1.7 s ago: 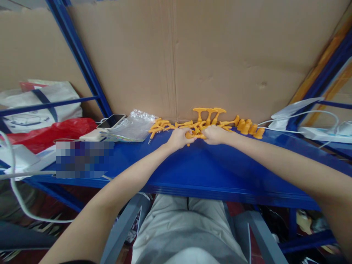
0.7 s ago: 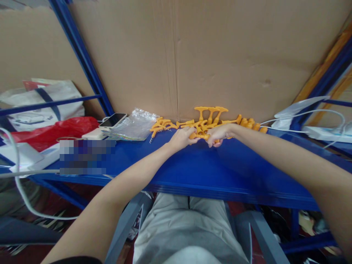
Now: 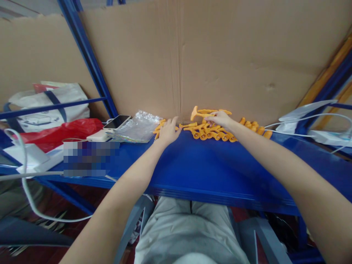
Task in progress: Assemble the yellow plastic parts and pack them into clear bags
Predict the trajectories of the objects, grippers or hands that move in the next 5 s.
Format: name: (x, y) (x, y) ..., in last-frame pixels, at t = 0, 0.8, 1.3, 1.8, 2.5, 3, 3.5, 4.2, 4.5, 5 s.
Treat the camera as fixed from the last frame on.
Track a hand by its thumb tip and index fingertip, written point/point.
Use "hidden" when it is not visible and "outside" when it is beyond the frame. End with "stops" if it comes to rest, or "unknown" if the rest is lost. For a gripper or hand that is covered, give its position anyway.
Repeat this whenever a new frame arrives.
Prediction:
yellow T-handle corkscrew: (196, 114) (188, 124) stops
yellow plastic corkscrew sleeve: (211, 116) (197, 128) (190, 134) (189, 134) hidden hidden hidden hidden hidden (190, 132)
left hand: (180, 128)/(178, 118) (173, 135)/(176, 132) (168, 131)/(172, 132) (168, 121)/(172, 122) (175, 126)/(175, 124) (175, 136)/(177, 137) (176, 138)/(173, 135) (171, 142)/(170, 144) (171, 141)/(171, 143) (168, 143)/(169, 142)
right hand: (204, 119)/(203, 123) (187, 131)/(189, 132) (183, 137)/(188, 129) (181, 134)/(188, 129) (184, 136)/(188, 131) (185, 136)/(187, 130) (185, 136)/(188, 131) (185, 135)/(188, 130) (184, 135)/(186, 127) (229, 122)/(230, 118)

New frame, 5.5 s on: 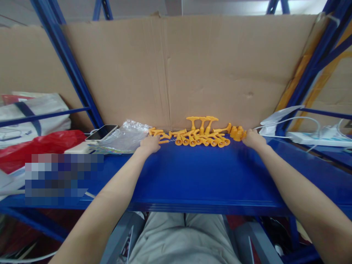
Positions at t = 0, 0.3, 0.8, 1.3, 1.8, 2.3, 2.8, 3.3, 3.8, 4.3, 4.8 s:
yellow T-handle corkscrew: (162, 142) (159, 138) (153, 138) (148, 135) (173, 138) (175, 141) (168, 133) (180, 139) (181, 144) stops
yellow plastic corkscrew sleeve: (245, 137) (248, 138) (247, 142) (242, 135) (205, 130) (202, 139) (202, 140) (205, 141) (203, 144) stops
left hand: (157, 146)/(159, 140) (156, 141)/(157, 136) (154, 140)/(153, 135) (152, 135)/(149, 131) (173, 141)/(172, 134) (176, 143)/(175, 138) (171, 133)/(169, 133) (179, 142)/(181, 137) (179, 146)/(180, 141) stops
right hand: (242, 135)/(244, 133) (249, 134)/(248, 133) (242, 142)/(244, 143) (240, 137)/(242, 134) (207, 133)/(203, 128) (204, 142)/(200, 139) (202, 143)/(200, 140) (203, 143)/(202, 140) (202, 147)/(198, 143) (204, 146)/(200, 143) (200, 146)/(196, 142)

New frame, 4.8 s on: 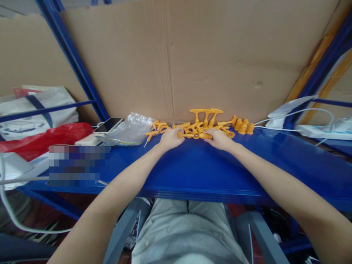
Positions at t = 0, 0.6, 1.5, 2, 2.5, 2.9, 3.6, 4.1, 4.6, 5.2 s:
yellow T-handle corkscrew: (183, 135) (184, 134) (185, 134) (185, 133) (184, 133) (185, 134) (184, 133) (187, 125) (182, 120) (185, 124)
yellow plastic corkscrew sleeve: (206, 136) (200, 134) (202, 134) (202, 132) (201, 132) (202, 133) (201, 130) (204, 125) (192, 127) (189, 133)
left hand: (181, 138)/(182, 133) (184, 137)/(185, 134) (189, 137)/(184, 133) (189, 136)/(184, 132) (189, 135)/(183, 132) (189, 136)/(184, 131) (189, 134)/(183, 131) (179, 123)/(175, 115) (163, 137)/(164, 132) (163, 135)/(166, 131)
right hand: (204, 138)/(199, 134) (200, 137)/(194, 132) (203, 131)/(204, 135) (203, 133)/(206, 131) (202, 131)/(201, 134) (203, 126)/(206, 136) (203, 132)/(200, 129) (204, 125)/(204, 122) (190, 126)/(187, 121) (188, 128)/(185, 128)

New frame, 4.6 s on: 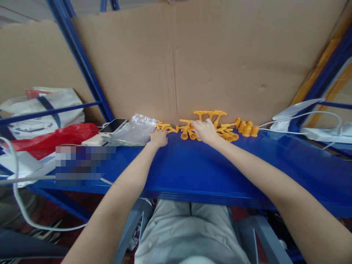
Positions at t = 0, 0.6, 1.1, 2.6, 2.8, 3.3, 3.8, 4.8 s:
yellow plastic corkscrew sleeve: (196, 128) (192, 135) (193, 135) (193, 135) (193, 135) (193, 135) hidden hidden
yellow T-handle corkscrew: (173, 131) (173, 131) (173, 131) (172, 136) (171, 135) (174, 129) (185, 133) (189, 134)
yellow plastic corkscrew sleeve: (254, 131) (254, 131) (254, 131) hidden (248, 129) (229, 124) (210, 133) (209, 133)
left hand: (167, 138)/(168, 133) (167, 136)/(169, 132) (165, 131)/(168, 131) (173, 135)/(174, 134) (173, 135)/(170, 135) (176, 129)/(176, 129) (181, 133)/(182, 130) (189, 135)/(190, 133)
right hand: (194, 127)/(190, 123) (191, 129)/(188, 130) (202, 127)/(197, 120) unknown

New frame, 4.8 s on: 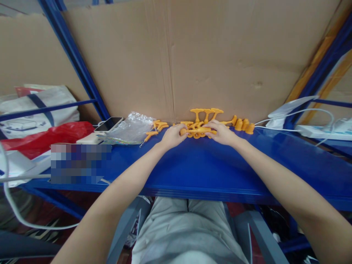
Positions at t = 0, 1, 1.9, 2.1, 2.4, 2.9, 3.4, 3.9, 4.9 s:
yellow T-handle corkscrew: (185, 132) (183, 130) (184, 131) (183, 130) (184, 131) (183, 130) (184, 130) (184, 130) (183, 119)
yellow plastic corkscrew sleeve: (205, 131) (203, 130) (204, 130) (203, 130) (203, 130) (202, 130) (202, 130) (203, 130) (193, 124)
left hand: (185, 133)/(187, 131) (188, 131)/(185, 129) (189, 132)/(184, 130) (188, 131)/(184, 130) (189, 132)/(184, 130) (188, 131)/(183, 130) (189, 131)/(184, 129) (189, 132)/(185, 129) (162, 137)/(164, 133)
right hand: (205, 133)/(200, 129) (204, 125)/(207, 133) (205, 120)/(207, 135) (204, 124)/(204, 130) (203, 124)/(207, 133) (203, 132)/(202, 127) (204, 122)/(204, 134) (204, 122)/(202, 132) (189, 124)/(189, 118)

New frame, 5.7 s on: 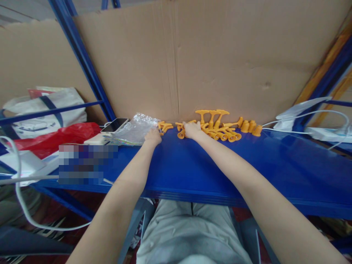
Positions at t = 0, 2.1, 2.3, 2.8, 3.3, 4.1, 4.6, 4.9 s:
yellow T-handle corkscrew: (158, 132) (169, 135) (173, 130) (187, 133) (186, 133) (192, 135) stops
yellow plastic corkscrew sleeve: (257, 131) hidden (250, 126) (220, 129) (218, 131) (211, 135) stops
left hand: (159, 137)/(157, 129) (164, 137)/(168, 132) (171, 132)/(174, 129) (186, 134)/(187, 131) (185, 134)/(187, 131) (191, 137)/(192, 134) (193, 136)/(191, 132) (194, 136)/(191, 133)

